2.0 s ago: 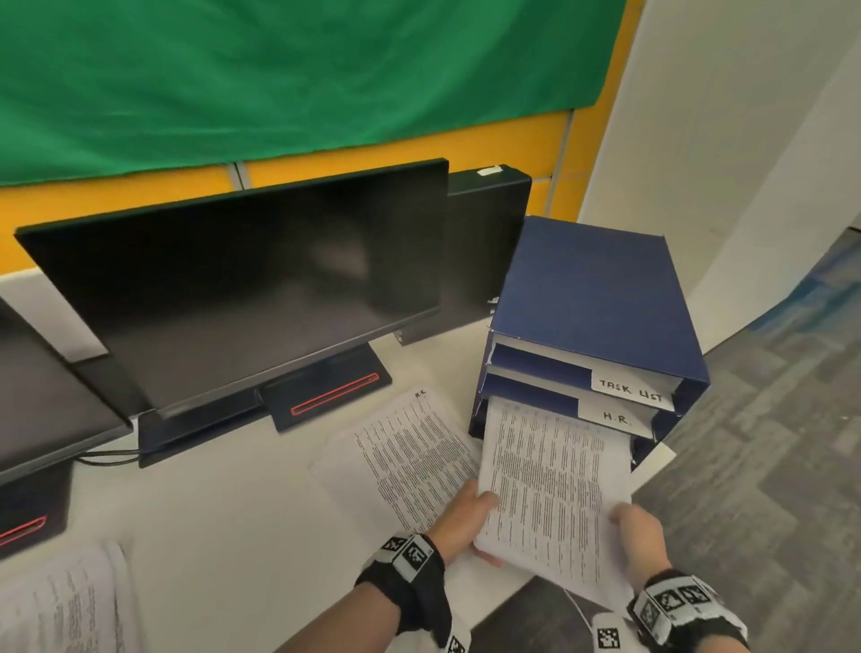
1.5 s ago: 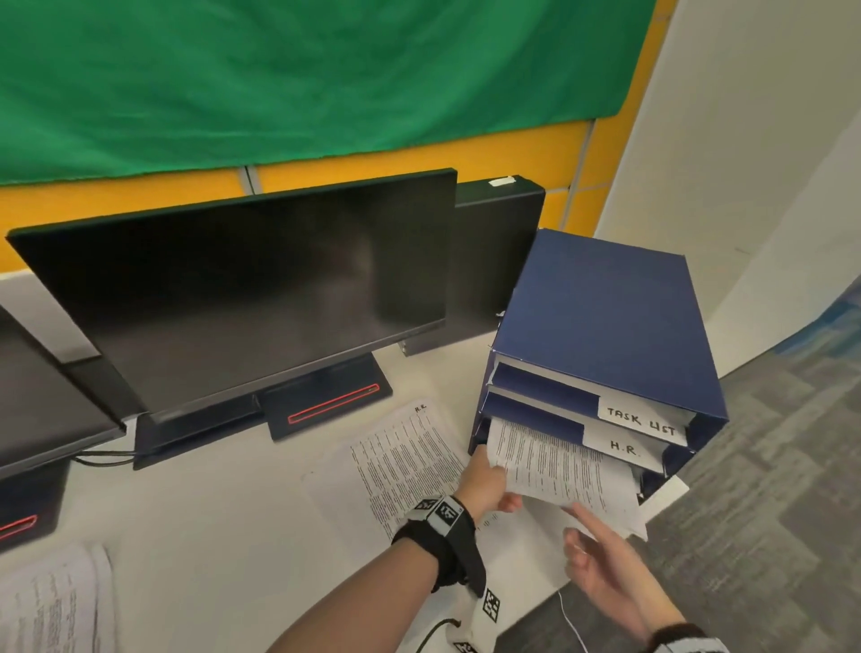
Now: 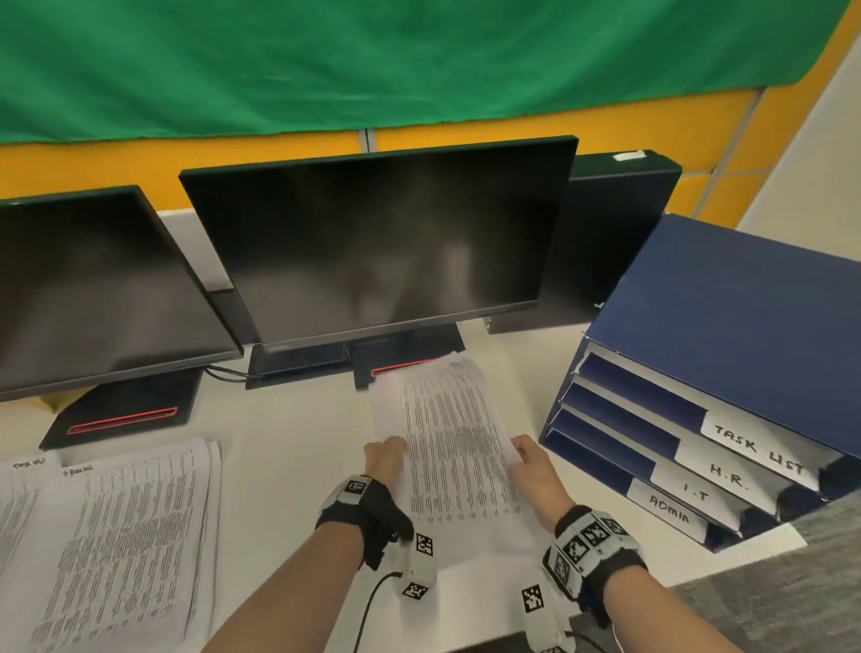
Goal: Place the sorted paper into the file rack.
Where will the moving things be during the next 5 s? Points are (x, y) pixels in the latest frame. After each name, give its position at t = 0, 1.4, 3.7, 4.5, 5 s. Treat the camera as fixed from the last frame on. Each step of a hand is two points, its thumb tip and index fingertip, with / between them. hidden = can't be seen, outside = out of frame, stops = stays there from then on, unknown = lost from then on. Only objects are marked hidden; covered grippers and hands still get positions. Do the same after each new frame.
stack of printed H.R. papers: (451, 451) (483, 390) hidden hidden hidden
stack of printed Admin papers: (118, 547) (118, 547) (118, 547) (162, 526) (220, 520)
left hand: (403, 444)/(391, 447) (412, 387)/(428, 377) (370, 460)/(377, 452) (320, 487)/(317, 500) (294, 494)/(278, 502)
right hand: (510, 466)/(499, 452) (529, 409)/(521, 384) (628, 415)/(617, 402) (382, 476)/(383, 471) (409, 482)/(420, 467)

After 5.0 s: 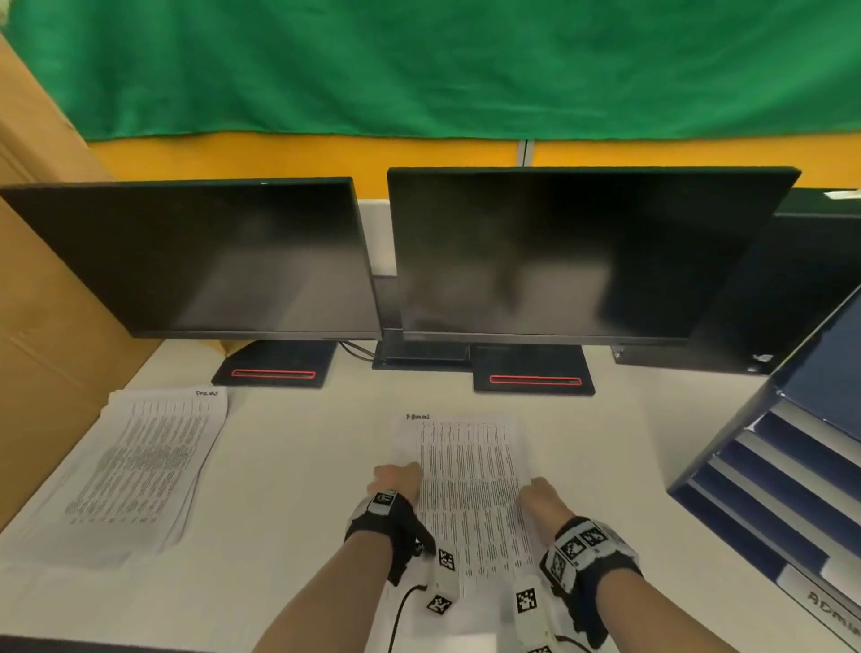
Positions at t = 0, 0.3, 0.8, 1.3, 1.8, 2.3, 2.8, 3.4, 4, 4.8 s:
stack of printed Admin papers: (467, 495) (486, 460) (521, 394) (519, 387) (645, 574) (775, 642) (809, 605) hidden hidden hidden
stack of printed Task List papers: (132, 469) (132, 469) (132, 469) (132, 469) (132, 469) (132, 469) (132, 469) (132, 469) (132, 469) (293, 459)
left hand: (412, 477)/(393, 480) (428, 429)/(424, 434) (448, 374)/(445, 359) (458, 392)/(458, 375) (559, 505)/(571, 486) (662, 591)/(672, 590) (669, 554)/(676, 541) (569, 502)/(573, 507) (245, 483)/(227, 462) (377, 469)/(370, 474)
right hand: (521, 496)/(530, 484) (540, 476)/(529, 450) (573, 370)/(573, 365) (565, 403)/(556, 386) (695, 582)/(681, 579) outside outside (771, 531)/(757, 530) (451, 494)/(439, 493) (423, 458)/(419, 451)

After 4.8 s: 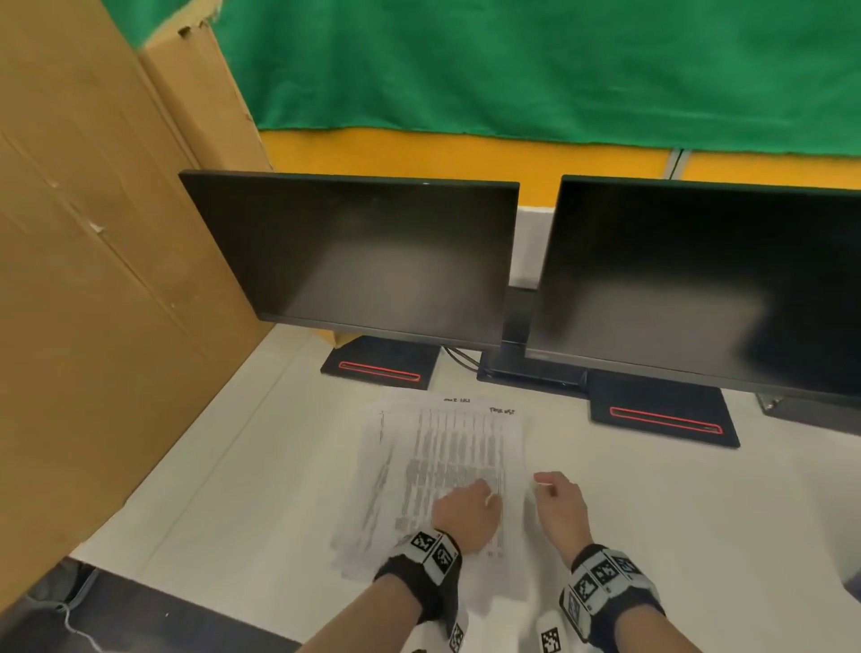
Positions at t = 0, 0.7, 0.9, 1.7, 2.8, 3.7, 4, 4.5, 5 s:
stack of printed Task List papers: (437, 478) (507, 508) (511, 498) (556, 406) (545, 413) outside outside outside outside
left hand: (493, 493)/(480, 496) (456, 476)/(430, 473) (457, 463)/(435, 458) (478, 368)/(474, 348) (481, 381)/(475, 370) (744, 570)/(758, 538) outside outside outside
right hand: (540, 489)/(533, 480) (557, 505)/(568, 509) (563, 503)/(566, 485) (618, 374)/(609, 356) (585, 384)/(587, 380) outside outside outside outside

